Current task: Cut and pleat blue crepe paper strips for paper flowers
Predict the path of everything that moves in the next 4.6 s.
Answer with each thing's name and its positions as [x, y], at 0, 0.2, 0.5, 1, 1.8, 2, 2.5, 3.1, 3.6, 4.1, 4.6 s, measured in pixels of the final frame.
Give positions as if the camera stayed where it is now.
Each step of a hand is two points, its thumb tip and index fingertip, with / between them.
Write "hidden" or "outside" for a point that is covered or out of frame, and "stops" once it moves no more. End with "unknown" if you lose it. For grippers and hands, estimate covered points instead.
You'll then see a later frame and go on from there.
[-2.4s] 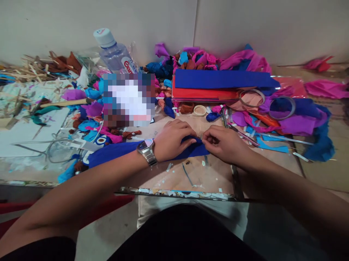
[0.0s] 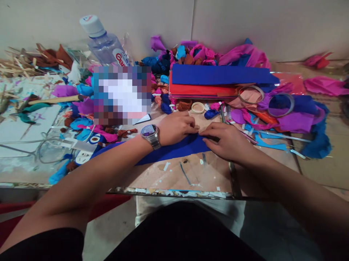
long blue crepe paper strip: [159, 154] [160, 154] [159, 154] [141, 144] [141, 143] [141, 143] [136, 143] [141, 144] stops
left hand: [193, 131]/[199, 133] [193, 132]/[199, 133] [192, 132]/[197, 133] [197, 159]/[201, 136] [197, 159]/[197, 133] [198, 160]/[197, 134] [195, 154]/[189, 125] [199, 167]/[197, 143] [200, 173]/[200, 145] [201, 170]/[196, 148] [201, 171]/[198, 147]

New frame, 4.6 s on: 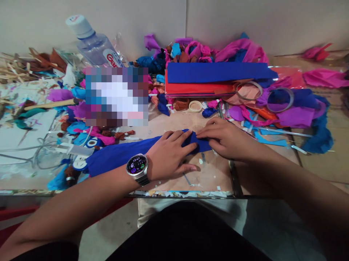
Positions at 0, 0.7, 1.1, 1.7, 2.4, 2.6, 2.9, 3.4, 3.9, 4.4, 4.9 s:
long blue crepe paper strip: [140, 146] [134, 143] [157, 160] [159, 158] [150, 159] [147, 160] [143, 160] [147, 161] [148, 165] [150, 165] [151, 165]
left hand: [200, 171]/[197, 146] [195, 153]/[195, 133] [188, 135]/[191, 128] [189, 130]/[189, 129] [190, 126]/[190, 122] [189, 126]/[186, 129] [180, 123]/[179, 128] [186, 130]/[185, 129] [191, 133]/[188, 133] stops
right hand: [211, 139]/[194, 139] [210, 136]/[199, 133] [200, 136]/[196, 129] [200, 137]/[197, 133] [198, 135]/[198, 136] [197, 133]/[196, 132] [192, 134]/[185, 119] [193, 136]/[186, 129] [196, 138]/[189, 133] [199, 139]/[191, 137] [197, 138]/[191, 137]

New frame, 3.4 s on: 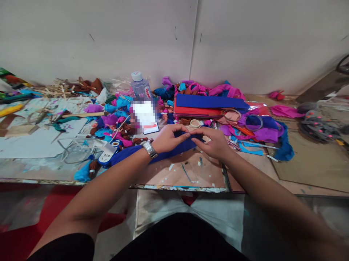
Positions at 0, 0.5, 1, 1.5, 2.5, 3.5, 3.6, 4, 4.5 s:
long blue crepe paper strip: [161, 156] [161, 158] [163, 159] [163, 159] [143, 151] stops
right hand: [194, 140]/[190, 135] [196, 141]/[191, 137] [198, 141]/[193, 140] stops

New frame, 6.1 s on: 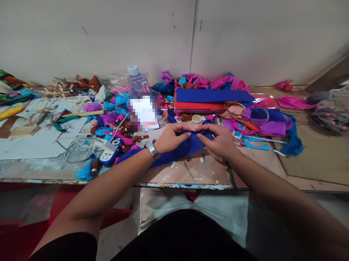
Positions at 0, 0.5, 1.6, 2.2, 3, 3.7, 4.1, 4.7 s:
long blue crepe paper strip: [164, 157] [164, 158] [143, 151] [143, 150] [164, 158] stops

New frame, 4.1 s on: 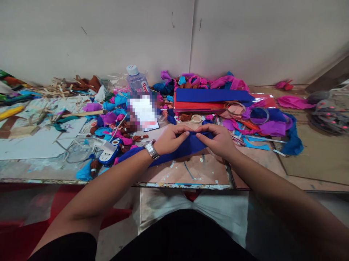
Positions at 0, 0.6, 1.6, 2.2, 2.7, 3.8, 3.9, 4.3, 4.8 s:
left hand: [190, 133]/[194, 133] [188, 133]/[189, 133] [193, 137]/[192, 133] [194, 135]/[192, 138] stops

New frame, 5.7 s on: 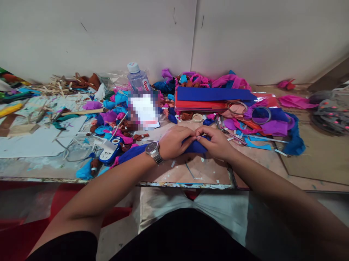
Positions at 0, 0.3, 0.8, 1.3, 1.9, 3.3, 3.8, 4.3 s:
long blue crepe paper strip: [141, 149] [141, 149] [141, 149] [164, 155] [164, 152] [162, 157] stops
left hand: [196, 139]/[195, 138] [197, 140]/[196, 139] [195, 140]/[195, 138] [188, 134]/[189, 133] [183, 128]/[185, 126] [192, 138]/[192, 139] [190, 135]/[191, 141] [186, 138]/[194, 139]
right hand: [198, 138]/[197, 139] [197, 138]/[197, 141] [198, 138]/[197, 140] [201, 135]/[201, 136] [203, 132]/[203, 134] [198, 138]/[194, 137] stops

